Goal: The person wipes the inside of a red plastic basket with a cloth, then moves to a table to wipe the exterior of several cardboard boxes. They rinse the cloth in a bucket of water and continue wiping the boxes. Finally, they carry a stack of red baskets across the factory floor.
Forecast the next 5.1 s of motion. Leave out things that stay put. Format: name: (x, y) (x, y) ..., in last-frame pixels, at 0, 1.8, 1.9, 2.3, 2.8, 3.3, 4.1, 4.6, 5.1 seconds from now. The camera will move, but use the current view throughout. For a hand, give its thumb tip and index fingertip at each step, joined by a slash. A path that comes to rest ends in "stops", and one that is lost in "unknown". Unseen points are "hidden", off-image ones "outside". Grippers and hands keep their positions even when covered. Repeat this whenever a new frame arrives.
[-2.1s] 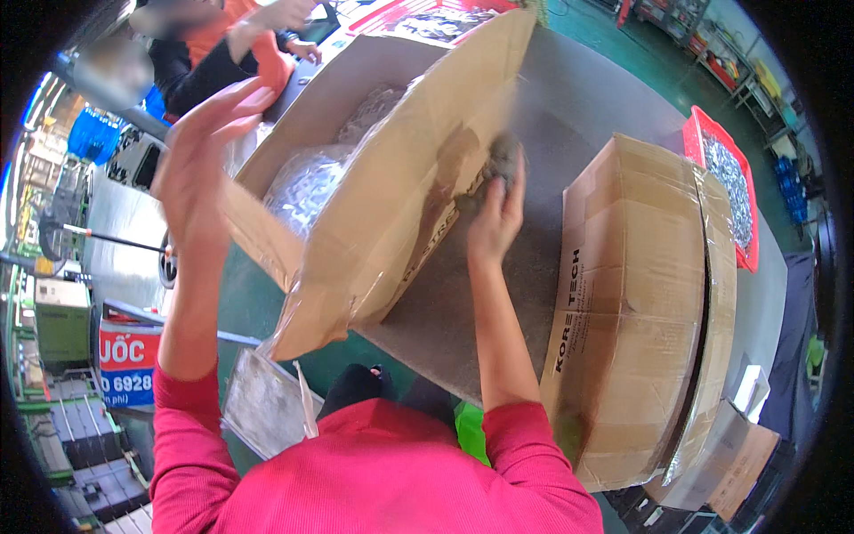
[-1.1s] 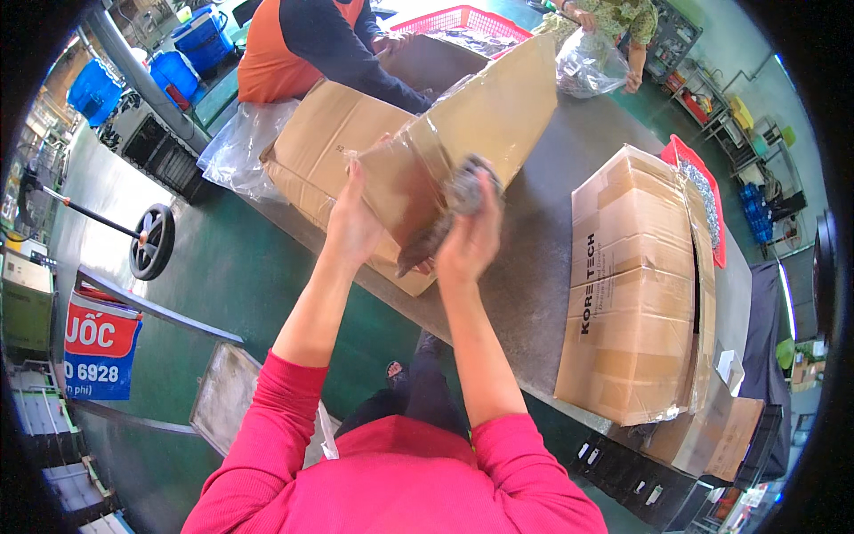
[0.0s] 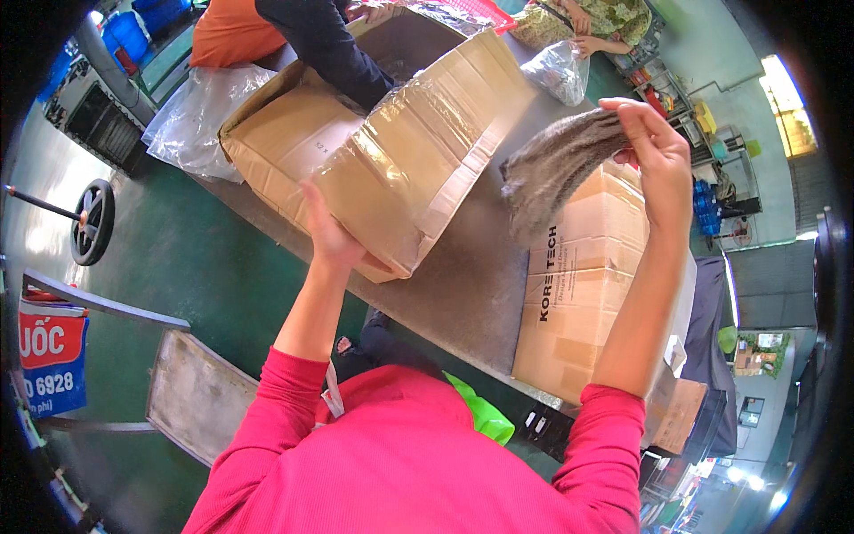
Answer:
gray wiping cloth: (554, 163) (462, 301) (451, 295) (371, 264) (393, 361) (446, 351) (350, 281) (482, 264) (468, 72)
open cardboard box printed STRETCH FILM: (380, 147) (361, 158) (360, 159) (337, 174) (342, 179) (388, 166) (368, 168) stops
left hand: (301, 181)/(355, 155) (351, 329)/(351, 287) (350, 328)/(349, 287) (332, 227)/(319, 199) (447, 285)/(469, 231) (346, 298)/(338, 255) (325, 311)/(335, 245) (413, 250)/(440, 214) (429, 36)/(465, 43)
right hand: (627, 110)/(607, 103) (373, 330)/(346, 273) (362, 310)/(344, 256) (367, 270)/(393, 249) (391, 319)/(420, 275) (439, 311)/(481, 285) (356, 246)/(334, 214) (590, 173)/(539, 153) (581, 148)/(589, 148)

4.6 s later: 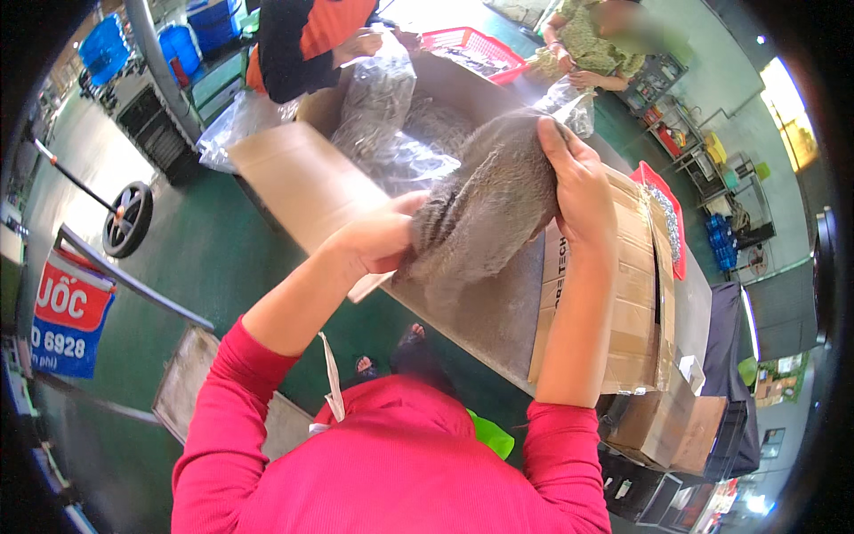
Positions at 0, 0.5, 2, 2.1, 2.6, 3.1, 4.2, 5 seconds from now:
gray wiping cloth: (487, 200) (475, 85) (581, 106) (565, 143) (550, 140) (665, 270) hidden hidden
open cardboard box printed STRETCH FILM: (394, 160) (394, 160) (446, 186) (445, 176) (438, 183) (406, 163) stops
left hand: (437, 186)/(457, 173) (448, 60)/(473, 66) (589, 110)/(606, 103) (574, 169)/(596, 152) (550, 154)/(562, 151) (604, 328)/(628, 296) outside outside
right hand: (548, 123)/(520, 124) (575, 154)/(586, 159) (586, 186)/(567, 185) (584, 186)/(567, 185) (589, 171)/(573, 171) (674, 278)/(678, 265) outside outside

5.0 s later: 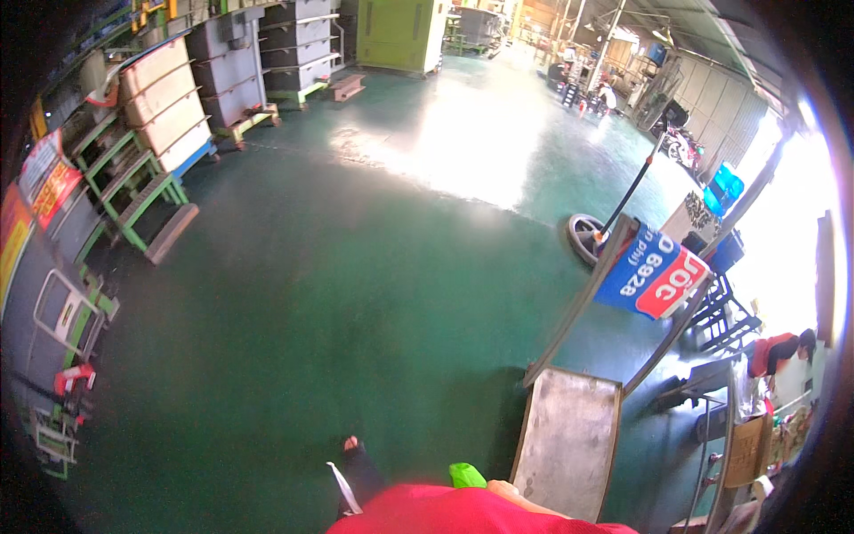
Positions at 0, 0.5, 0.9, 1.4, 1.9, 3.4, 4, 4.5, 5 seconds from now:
left hand: (298, 525)/(300, 528) (306, 232)/(304, 238) (344, 182)/(341, 187) (429, 105)/(426, 109) (449, 85)/(447, 88) (489, 68)/(487, 69) (499, 53)/(499, 55) stops
right hand: (480, 496)/(488, 496) (451, 284)/(460, 294) (466, 166)/(469, 172) (488, 114)/(493, 122) (500, 101)/(505, 108) (523, 65)/(525, 66) (522, 55)/(522, 57) (523, 32)/(523, 32) (524, 32)/(524, 32)

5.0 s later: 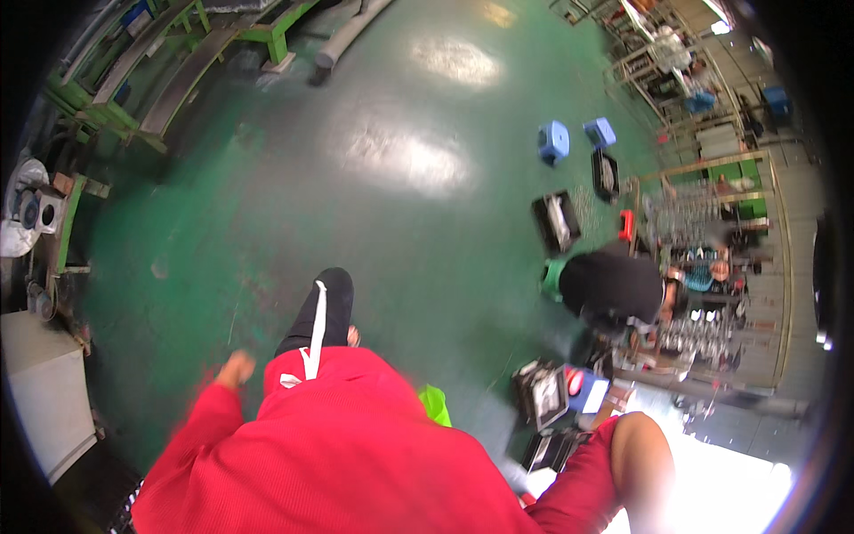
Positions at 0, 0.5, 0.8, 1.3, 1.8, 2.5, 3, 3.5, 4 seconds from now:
left hand: (252, 365)/(249, 363) (422, 13)/(420, 17) (420, 19)/(415, 24) outside outside outside outside outside outside

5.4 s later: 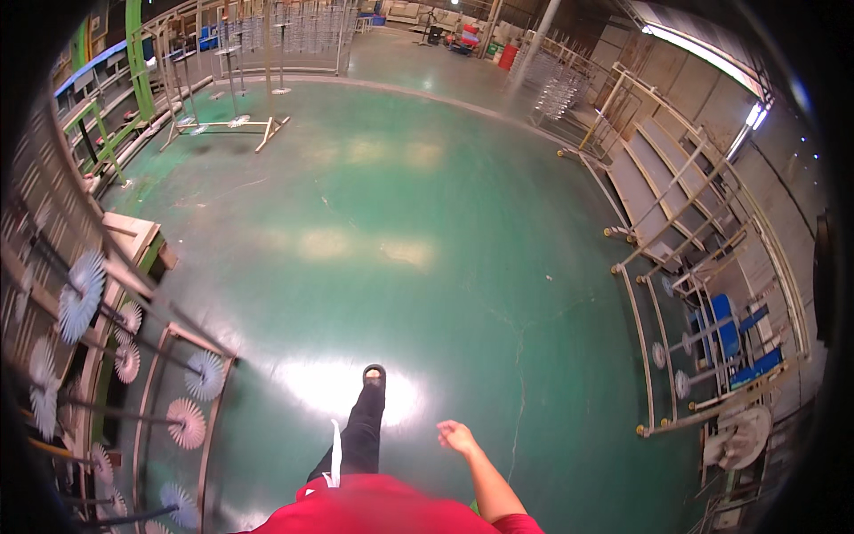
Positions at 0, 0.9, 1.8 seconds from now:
left hand: (263, 506)/(259, 507) (382, 219)/(376, 225) (430, 114)/(426, 117)
right hand: (444, 434)/(439, 430) (490, 192)/(487, 198) (489, 101)/(489, 107)

